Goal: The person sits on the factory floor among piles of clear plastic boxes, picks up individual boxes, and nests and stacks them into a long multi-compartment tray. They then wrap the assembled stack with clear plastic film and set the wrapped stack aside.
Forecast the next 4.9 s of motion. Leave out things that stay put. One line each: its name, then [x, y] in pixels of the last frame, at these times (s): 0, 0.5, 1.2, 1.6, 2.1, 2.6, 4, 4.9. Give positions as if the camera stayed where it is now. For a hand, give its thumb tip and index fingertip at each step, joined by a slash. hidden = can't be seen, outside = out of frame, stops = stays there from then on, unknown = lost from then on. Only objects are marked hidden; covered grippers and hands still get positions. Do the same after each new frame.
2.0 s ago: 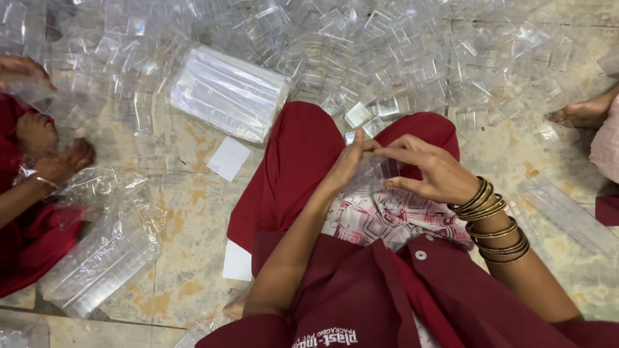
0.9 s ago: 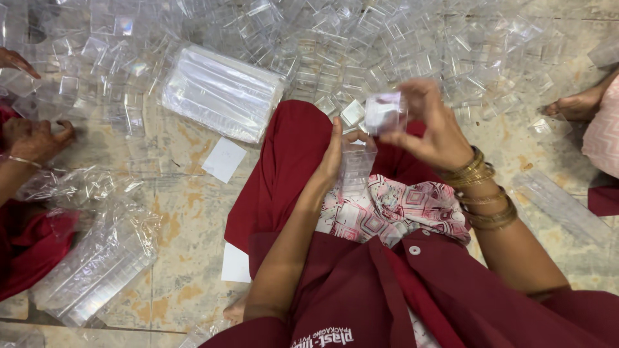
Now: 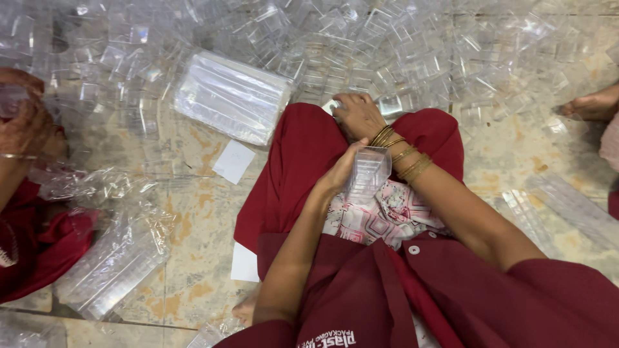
long stack of nested clear boxes: [368, 174] [370, 166] [383, 175] [382, 176] [383, 177] [359, 172] [368, 173] [315, 181]
small clear plastic box: [334, 107] [389, 114] [409, 166] [396, 166] hidden hidden hidden hidden
small clear plastic box: hidden hidden hidden hidden hidden [365, 90] [411, 136] hidden
left hand: [364, 139]/[385, 159] [360, 134]/[380, 148] [381, 143]/[385, 153] [379, 145]/[387, 142] [380, 151]/[396, 166] [362, 145]/[387, 152] [362, 139]/[386, 152] [285, 120]/[323, 123]
right hand: [340, 119]/[332, 110] [394, 129]/[406, 93] [423, 185]/[422, 140] [408, 183]/[406, 137] [375, 130]/[367, 107] [364, 96]/[362, 73] [425, 146]/[418, 110] [610, 245]/outside

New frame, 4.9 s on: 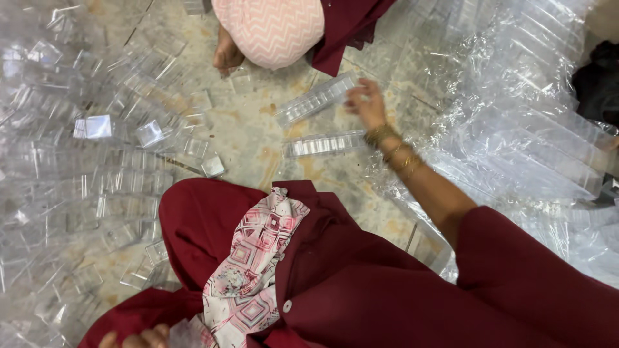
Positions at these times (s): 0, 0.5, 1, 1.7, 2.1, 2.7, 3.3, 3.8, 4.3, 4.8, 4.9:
long stack of nested clear boxes: [189, 335] [199, 341] [159, 341] outside [176, 327] [204, 282] [212, 275] [199, 289] [202, 285] [200, 288] [198, 293]
small clear plastic box: hidden hidden hidden [106, 260] [137, 305] [148, 298] hidden hidden hidden hidden hidden
small clear plastic box: hidden hidden hidden hidden hidden hidden hidden [231, 151] [188, 181] [174, 233] hidden
left hand: outside/[118, 319] outside/[133, 325] outside/[153, 324] outside/[150, 309] [129, 321]/[165, 274] [155, 290]/[188, 252] [176, 283]/[206, 258] [166, 291]/[200, 264] [172, 287]/[200, 261] [168, 290]/[198, 262] [165, 292]/[197, 264]
right hand: [349, 89]/[358, 74] [376, 49]/[396, 39] [203, 199]/[188, 199] [118, 267]/[96, 260] [170, 302]/[85, 300] [177, 298]/[113, 291] [197, 273]/[154, 253] [239, 164]/[222, 134] [204, 186]/[183, 163] [197, 245]/[161, 212] [194, 230]/[162, 197]

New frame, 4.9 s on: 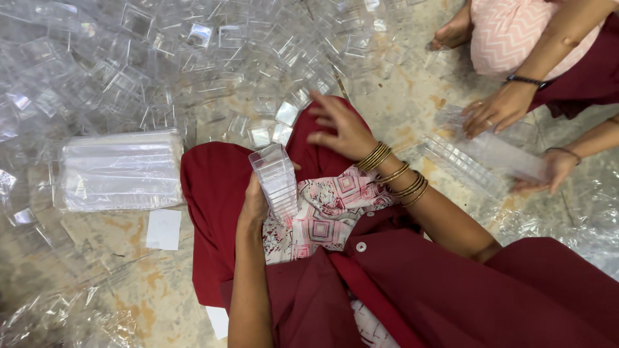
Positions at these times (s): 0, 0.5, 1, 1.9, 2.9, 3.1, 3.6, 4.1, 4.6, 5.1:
long stack of nested clear boxes: [276, 183] [276, 181] [275, 178] [269, 181] [292, 173] [292, 180] [297, 180] [291, 173] [311, 173] [329, 165]
small clear plastic box: hidden hidden hidden hidden [313, 138] [319, 163] hidden hidden hidden hidden
small clear plastic box: hidden hidden hidden hidden hidden hidden hidden [314, 128] [338, 151] hidden
left hand: [259, 161]/[290, 163] [261, 162]/[294, 166] [259, 159]/[296, 163] [254, 160]/[270, 134] [277, 154]/[281, 139] [282, 156]/[284, 139] [279, 159]/[293, 143] [267, 151]/[290, 144] [277, 149]/[302, 155] [296, 215]/[282, 191]
right hand: [315, 137]/[317, 94] [378, 70]/[382, 51] [307, 81]/[291, 61] [296, 152]/[287, 115] [330, 158]/[318, 114] [334, 179]/[304, 142] [322, 182]/[288, 134] [315, 150]/[306, 104] [348, 178]/[317, 125] [371, 129]/[359, 115]

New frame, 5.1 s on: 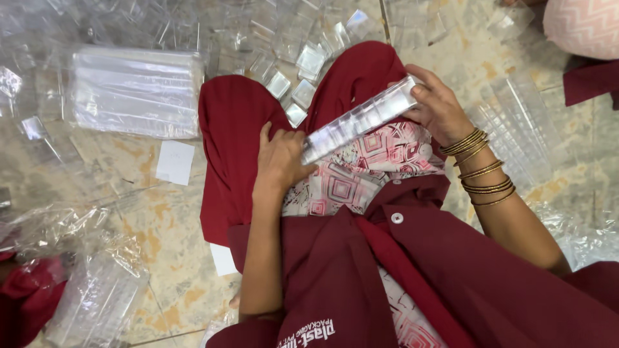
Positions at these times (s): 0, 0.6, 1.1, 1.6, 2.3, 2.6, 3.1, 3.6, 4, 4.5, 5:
long stack of nested clear boxes: [360, 120] [373, 117] [376, 114] [390, 101] [376, 89] [376, 94] [377, 100] [393, 103] [399, 101] [409, 124] [450, 151]
left hand: [315, 168]/[304, 141] [322, 158]/[316, 117] [337, 152]/[313, 116] [346, 149]/[338, 129] [332, 134]/[329, 133] [330, 130]/[331, 131] [319, 127]/[332, 133] [358, 164]/[335, 112] [357, 161]/[338, 113] [369, 192]/[357, 129] [296, 141]/[281, 113]
right hand: [417, 86]/[404, 68] [451, 89]/[428, 71] [452, 101]/[444, 66] [440, 92]/[437, 55] [363, 115]/[377, 73] [361, 128]/[374, 74] [365, 131]/[368, 85] [415, 107]/[388, 75] [426, 102]/[399, 69] [384, 167]/[396, 123] [457, 187]/[467, 157]

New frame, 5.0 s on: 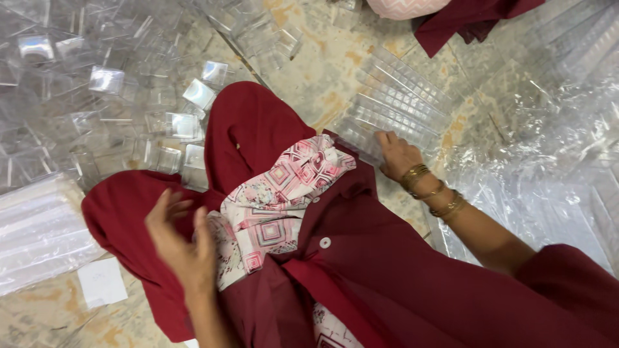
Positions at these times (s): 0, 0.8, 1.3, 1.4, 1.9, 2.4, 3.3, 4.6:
second long stack of nested clear boxes: [399, 99] [397, 102] [377, 80] [364, 79] [231, 165] [259, 174] [268, 217] [244, 191]
left hand: [200, 211]/[168, 193] [184, 229]/[139, 220] [194, 223]/[156, 210] [215, 214]/[190, 194] [232, 161]/[228, 142] [266, 170]/[247, 140] [277, 177]/[270, 165] [174, 145]/[162, 141]
right hand: [384, 164]/[378, 135] [413, 130]/[428, 110] [392, 113]/[410, 89] [389, 112]/[406, 84] [281, 203]/[285, 163] [268, 147]/[263, 128] [310, 107]/[305, 82] [302, 203]/[279, 178]

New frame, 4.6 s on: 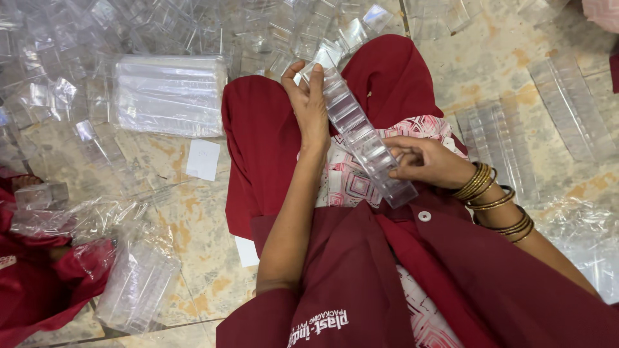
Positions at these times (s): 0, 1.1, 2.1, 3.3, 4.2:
second long stack of nested clear boxes: [363, 135] [367, 142] [352, 151] [374, 135] [391, 150]
left hand: [317, 69]/[304, 63] [369, 88]/[353, 73] [336, 90]/[348, 91] [367, 81]/[377, 74] [396, 97]/[399, 69]
right hand: [395, 176]/[382, 144] [404, 107]/[404, 84] [568, 92]/[548, 93] [368, 20]/[362, 6] [432, 71]/[419, 43]

